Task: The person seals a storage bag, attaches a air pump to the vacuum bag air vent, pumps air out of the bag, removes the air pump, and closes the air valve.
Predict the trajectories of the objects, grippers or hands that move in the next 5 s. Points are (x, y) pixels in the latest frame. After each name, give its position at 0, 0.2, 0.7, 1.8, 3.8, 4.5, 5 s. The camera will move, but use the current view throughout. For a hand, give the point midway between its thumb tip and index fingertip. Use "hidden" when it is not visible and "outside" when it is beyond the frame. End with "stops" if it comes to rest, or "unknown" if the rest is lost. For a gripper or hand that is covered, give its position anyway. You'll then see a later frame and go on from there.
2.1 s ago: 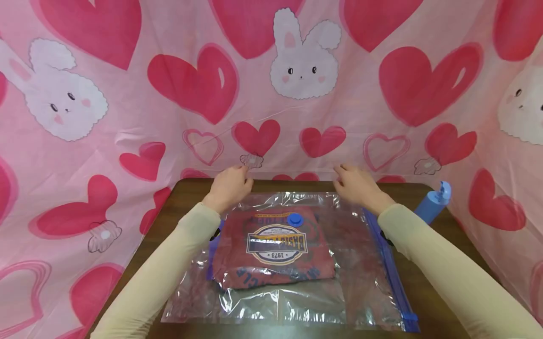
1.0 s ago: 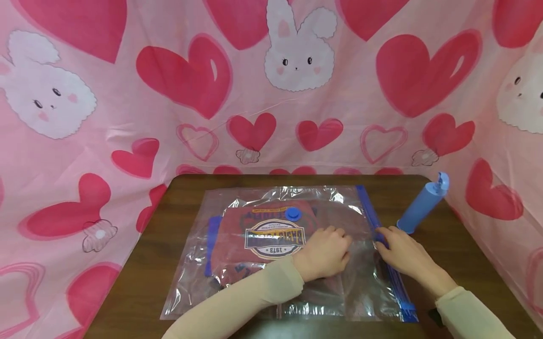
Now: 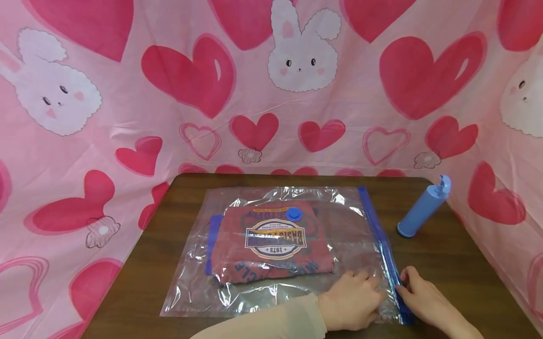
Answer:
left hand: (381, 313) (375, 323) (366, 319) (354, 323) (380, 311) (381, 308) (383, 303)
right hand: (401, 286) (401, 286) (400, 288) (391, 298) unknown

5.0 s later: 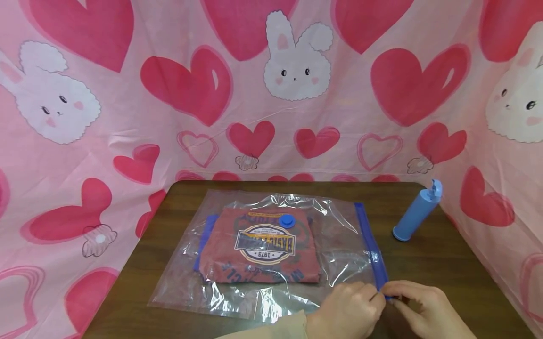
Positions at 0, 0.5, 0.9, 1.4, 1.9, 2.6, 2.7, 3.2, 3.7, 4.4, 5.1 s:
small blue zipper slider clip: (388, 297) (388, 290) hidden hidden hidden (389, 284) (389, 283) (385, 283) (381, 283) (378, 281) (377, 277)
right hand: (389, 303) (388, 297) (379, 298) (386, 298) (383, 294) (388, 290) (388, 290) (381, 288) (385, 292) (381, 288) (382, 282)

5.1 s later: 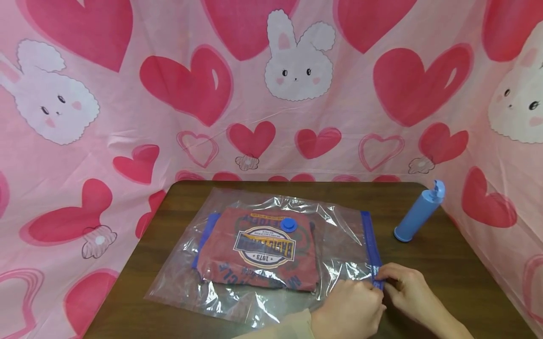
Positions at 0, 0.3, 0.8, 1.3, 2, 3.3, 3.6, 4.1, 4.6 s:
small blue zipper slider clip: (378, 282) (378, 282) (376, 277) (375, 274) (377, 268) hidden hidden hidden hidden
left hand: (378, 310) (376, 314) (378, 317) (379, 320) (385, 311) (378, 286) (378, 284) stops
right hand: (383, 287) (383, 287) (380, 282) (378, 278) (377, 278) (377, 270) (378, 269) stops

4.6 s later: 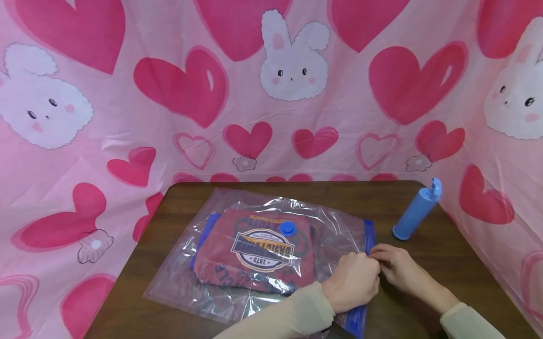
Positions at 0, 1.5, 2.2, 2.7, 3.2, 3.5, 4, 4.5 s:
left hand: (376, 281) (374, 290) (379, 279) (376, 271) (373, 265) (374, 263) stops
right hand: (376, 264) (374, 256) (379, 251) (377, 250) (374, 245) (371, 243) (372, 244) (366, 243)

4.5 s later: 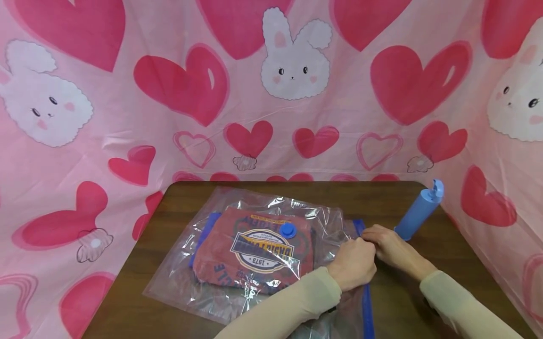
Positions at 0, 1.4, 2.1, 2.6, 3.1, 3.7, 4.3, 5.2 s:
clear vacuum storage bag with folded clothes: (271, 261) (271, 261) (273, 260) (273, 260) (273, 259) (276, 255) (278, 252) (278, 251)
small blue zipper slider clip: hidden (363, 226) (358, 201) stops
left hand: (370, 263) (370, 269) (375, 273) (267, 202) (184, 218) (189, 227) stops
right hand: (366, 243) (365, 230) (382, 229) (382, 238) (380, 260) (379, 248) (376, 238) (372, 229)

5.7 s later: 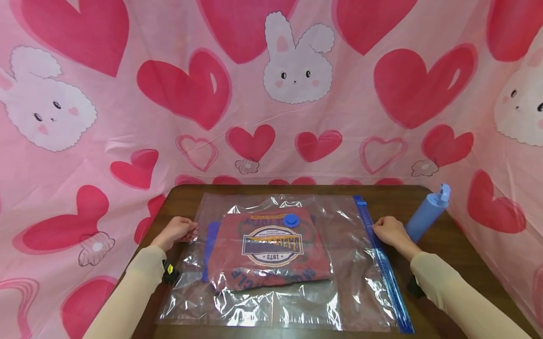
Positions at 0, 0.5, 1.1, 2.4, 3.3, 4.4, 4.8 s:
right hand: (377, 230) (369, 215) (319, 204) (286, 223) stops

